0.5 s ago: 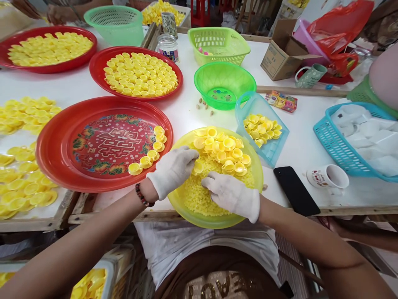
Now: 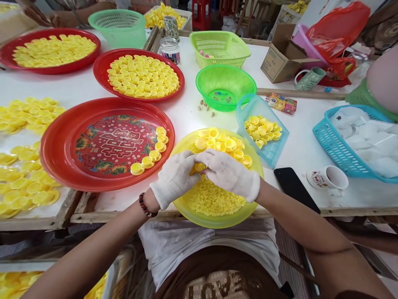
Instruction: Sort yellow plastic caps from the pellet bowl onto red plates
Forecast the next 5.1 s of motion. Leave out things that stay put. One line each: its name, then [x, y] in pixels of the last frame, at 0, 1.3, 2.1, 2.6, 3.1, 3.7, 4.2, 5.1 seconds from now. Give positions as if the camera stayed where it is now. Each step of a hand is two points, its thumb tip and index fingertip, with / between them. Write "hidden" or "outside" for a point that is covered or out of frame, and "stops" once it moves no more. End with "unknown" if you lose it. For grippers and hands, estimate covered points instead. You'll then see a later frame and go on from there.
yellow plastic cap: [200, 166] hidden [157, 125] stops
yellow plastic cap: hidden hidden [194, 170] [194, 167] [197, 170] [142, 116] [145, 117] [151, 119]
left hand: [199, 172]/[199, 164] [183, 122]/[186, 119] [192, 166]/[189, 164] [190, 174]/[189, 162] [193, 175]/[197, 167] [147, 118]/[143, 115] [179, 121]/[180, 118] [189, 172]/[195, 151]

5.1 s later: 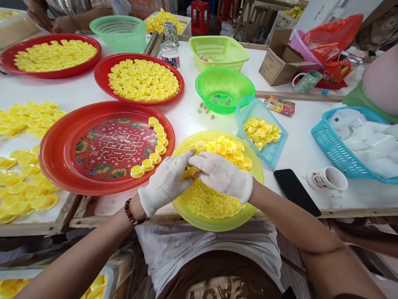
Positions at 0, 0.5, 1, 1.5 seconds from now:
yellow plastic cap: [192, 170] [193, 170] [113, 180] [122, 177]
left hand: [190, 175]/[195, 153] [192, 174]/[191, 166] [122, 177]/[121, 177] [206, 148]/[204, 141]
right hand: [201, 171]/[191, 172] [214, 196]/[213, 195] [214, 196]/[213, 197] [205, 194]/[202, 183]

